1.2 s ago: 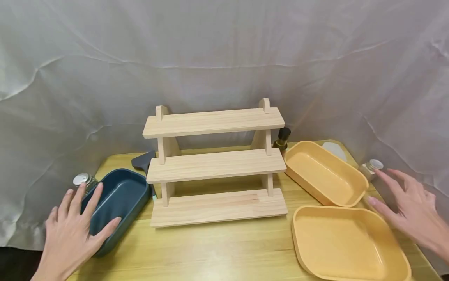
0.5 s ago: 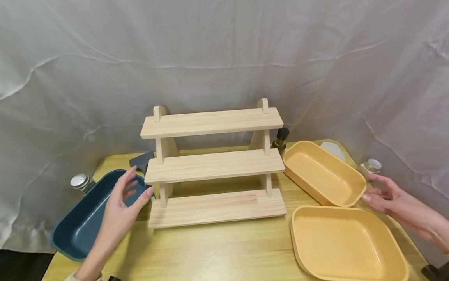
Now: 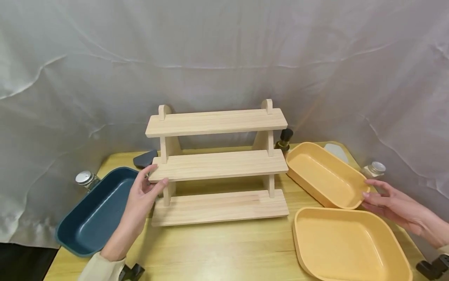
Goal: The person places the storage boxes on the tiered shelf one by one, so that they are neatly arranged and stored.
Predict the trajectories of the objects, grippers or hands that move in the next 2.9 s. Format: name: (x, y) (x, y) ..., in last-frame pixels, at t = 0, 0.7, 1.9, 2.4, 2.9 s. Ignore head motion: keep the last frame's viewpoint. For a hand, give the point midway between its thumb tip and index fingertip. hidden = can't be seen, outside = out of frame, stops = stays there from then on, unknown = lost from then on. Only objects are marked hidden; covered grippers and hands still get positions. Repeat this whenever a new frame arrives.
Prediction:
yellow plastic storage box: (327, 176) (328, 176) hidden (342, 120) hidden

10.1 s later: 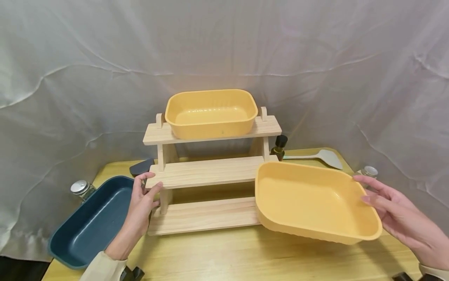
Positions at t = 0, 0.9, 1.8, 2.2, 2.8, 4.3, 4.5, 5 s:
yellow plastic storage box: (316, 203) (255, 181) (223, 169) (219, 166) (218, 165) (214, 160) stops
right hand: (361, 189) (299, 167) (266, 158) (262, 155) (261, 166) (258, 151) (260, 150) (277, 152)

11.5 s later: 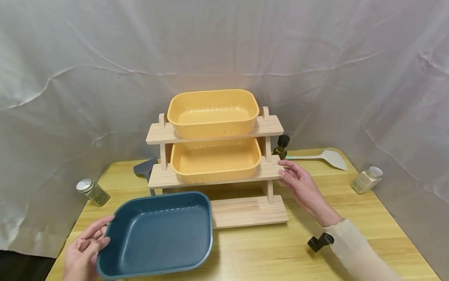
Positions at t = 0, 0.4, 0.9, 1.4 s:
dark teal plastic storage box: (158, 235) (191, 229) (216, 223) (221, 220)
left hand: (113, 227) (148, 219) (173, 214) (178, 213)

